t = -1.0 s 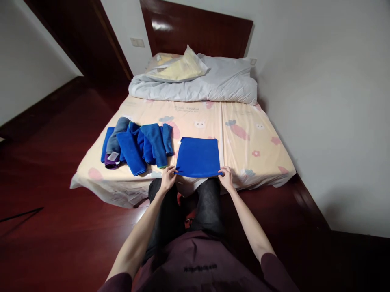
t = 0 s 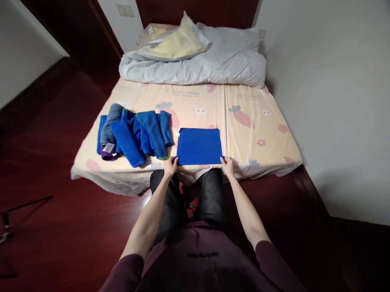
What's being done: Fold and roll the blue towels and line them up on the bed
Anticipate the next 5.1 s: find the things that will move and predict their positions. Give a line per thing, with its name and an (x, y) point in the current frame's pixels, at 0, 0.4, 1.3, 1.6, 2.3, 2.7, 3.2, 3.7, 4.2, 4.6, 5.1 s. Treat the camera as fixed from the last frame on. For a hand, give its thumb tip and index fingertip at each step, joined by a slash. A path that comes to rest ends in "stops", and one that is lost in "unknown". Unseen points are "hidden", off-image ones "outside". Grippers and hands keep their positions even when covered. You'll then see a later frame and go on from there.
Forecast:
left hand: (178, 157)/(177, 161) (177, 158)/(177, 160) (178, 158)/(177, 161) (177, 158)/(176, 161) (177, 158)/(176, 158) (181, 163)/(183, 159) (178, 166)/(183, 158) (178, 158)/(178, 156) (177, 155)/(175, 158) stops

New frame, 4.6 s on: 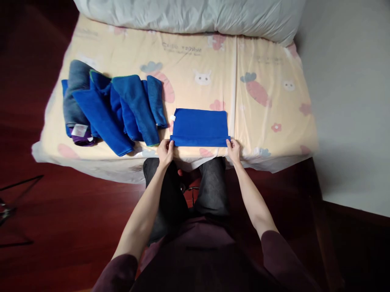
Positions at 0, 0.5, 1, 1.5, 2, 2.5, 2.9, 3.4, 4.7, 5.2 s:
left hand: (172, 141)/(172, 143) (172, 141)/(170, 139) (173, 141)/(175, 138) (177, 145)/(183, 138) (176, 142)/(180, 134) (174, 135)/(173, 134) (174, 134)/(170, 130) (173, 135)/(169, 131) (173, 138)/(174, 136) (182, 142)/(180, 134)
right hand: (228, 140)/(228, 145) (227, 140)/(227, 143) (227, 139)/(228, 142) (228, 141)/(224, 139) (227, 142)/(224, 136) (228, 137)/(229, 140) (228, 135)/(230, 134) (228, 136)/(230, 135) (228, 137)/(228, 136) (222, 141)/(223, 133)

